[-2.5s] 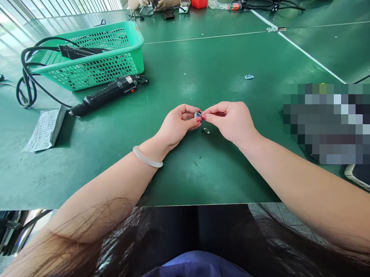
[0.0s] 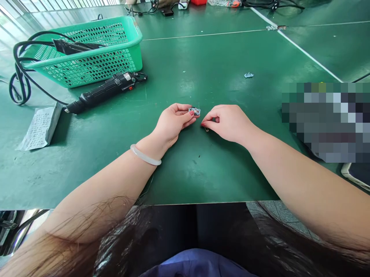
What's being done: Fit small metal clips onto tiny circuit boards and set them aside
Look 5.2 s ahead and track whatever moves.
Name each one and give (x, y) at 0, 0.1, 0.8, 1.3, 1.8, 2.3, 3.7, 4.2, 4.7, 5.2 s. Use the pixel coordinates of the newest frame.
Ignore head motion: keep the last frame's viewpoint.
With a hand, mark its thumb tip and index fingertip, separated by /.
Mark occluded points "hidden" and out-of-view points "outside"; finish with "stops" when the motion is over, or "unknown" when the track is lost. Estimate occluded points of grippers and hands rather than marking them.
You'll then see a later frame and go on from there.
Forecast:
tiny blue-grey circuit board: (195, 112) (195, 112) (198, 113) (198, 112) (199, 106) (202, 104) (201, 103) (199, 106) (196, 109) (196, 110)
left hand: (193, 112)/(191, 109) (193, 112)/(191, 109) (199, 112)/(193, 112) (203, 112)/(192, 112) (203, 111)/(190, 111) (206, 108)/(194, 111) (203, 108)/(194, 109) (200, 112)/(192, 108) (196, 113)/(190, 109) (197, 113)/(191, 109)
right hand: (204, 124)/(204, 129) (204, 123)/(204, 128) (202, 110)/(205, 115) (201, 110)/(202, 114) (204, 101)/(205, 108) (208, 95)/(205, 103) (204, 95)/(199, 101) (198, 121)/(199, 115) (206, 126)/(202, 128) (199, 125)/(200, 126)

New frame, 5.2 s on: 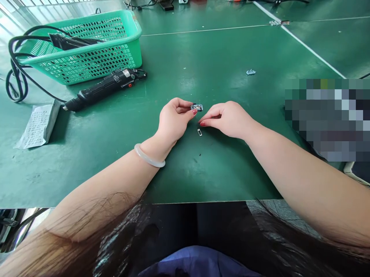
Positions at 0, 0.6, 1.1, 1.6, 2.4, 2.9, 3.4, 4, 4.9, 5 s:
tiny blue-grey circuit board: (197, 108) (200, 111) (205, 108) (205, 110) (201, 115) (201, 114) (196, 113) (194, 114) (200, 109) (199, 110)
rectangular metal clip: (199, 132) (199, 132) (198, 133) (203, 129) (197, 115) (197, 114) hidden hidden hidden hidden
left hand: (198, 111)/(192, 107) (199, 114)/(194, 111) (195, 130)/(198, 129) (198, 125)/(197, 128) (193, 113)/(194, 115) (192, 114)/(193, 117) (193, 118)/(192, 116) (192, 118)/(190, 118) (197, 102)/(202, 102) (194, 104)/(203, 100)
right hand: (199, 123)/(200, 124) (199, 115)/(201, 113) (204, 112)/(207, 111) (204, 116)/(206, 114) (197, 119)/(202, 118) (197, 119)/(202, 118) (198, 117)/(198, 115) (197, 117)/(196, 114) (198, 112)/(199, 112) (197, 114)/(198, 114)

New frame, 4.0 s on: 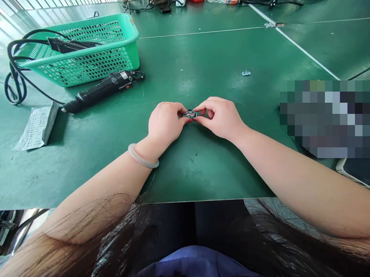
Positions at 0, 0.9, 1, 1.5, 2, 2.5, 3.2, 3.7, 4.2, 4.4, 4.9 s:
tiny blue-grey circuit board: (190, 115) (196, 110) (194, 111) (190, 116) (136, 131) (68, 150) (72, 152) (73, 154) (121, 132) (139, 123) (179, 105)
left hand: (188, 119)/(186, 119) (193, 104)/(198, 103) (190, 105)/(199, 101) (185, 116)/(193, 111) (101, 141)/(105, 133) (72, 153)/(84, 148) (75, 152)/(78, 152) unknown
right hand: (193, 118)/(192, 115) (194, 113)/(195, 113) (193, 115)/(194, 115) (188, 120)/(190, 115) (193, 115)/(191, 114) (196, 113)/(192, 113) (197, 112)/(192, 113) (197, 113)/(193, 114) (196, 114)/(192, 115) (200, 111)/(194, 112) (202, 118)/(196, 117)

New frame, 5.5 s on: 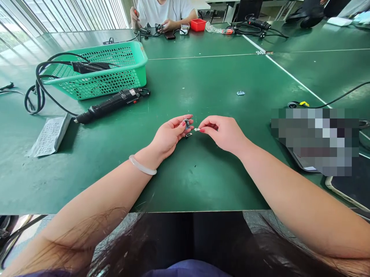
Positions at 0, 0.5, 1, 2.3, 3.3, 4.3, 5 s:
left hand: (186, 123)/(192, 117) (196, 134)/(200, 122) (194, 131)/(198, 121) (196, 133)/(198, 119) (190, 132)/(198, 121) (194, 129)/(199, 123) (195, 129)/(198, 122)
right hand: (200, 129)/(199, 132) (199, 129)/(195, 133) (197, 128)/(193, 131) (199, 126)/(202, 135) (197, 125)/(193, 126) (195, 127)/(192, 129) (197, 129)/(193, 130)

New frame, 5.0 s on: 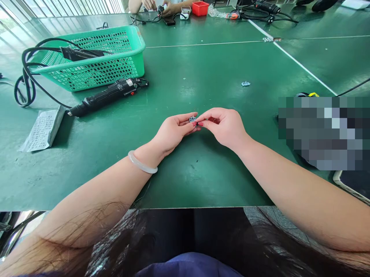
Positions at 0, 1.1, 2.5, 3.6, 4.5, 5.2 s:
left hand: (197, 122)/(200, 114) (198, 127)/(200, 110) (197, 128)/(198, 112) (199, 128)/(198, 113) (201, 124)/(199, 117) (194, 117)/(188, 111)
right hand: (199, 122)/(194, 123) (198, 119)/(197, 121) (198, 119)/(197, 121) (198, 119)/(197, 121) (196, 120)/(196, 122) (192, 126)/(192, 117)

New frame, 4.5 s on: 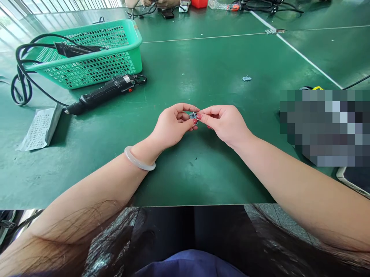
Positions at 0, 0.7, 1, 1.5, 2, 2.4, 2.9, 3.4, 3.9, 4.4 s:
tiny blue-grey circuit board: (194, 116) (187, 111) (192, 115) (197, 112) (196, 114) (195, 115) (195, 116) (194, 115) (184, 113) (186, 116)
left hand: (200, 120)/(198, 113) (193, 113)/(187, 107) (196, 116)/(193, 110) (183, 126)/(185, 119) (184, 125)/(186, 126) (182, 119)/(185, 119) (183, 118)/(187, 112) (187, 116)/(190, 113) (187, 115)/(187, 109) (187, 121)/(187, 113)
right hand: (194, 117)/(194, 119) (191, 123)/(191, 114) (193, 123)/(194, 118) (199, 116)/(198, 114) stops

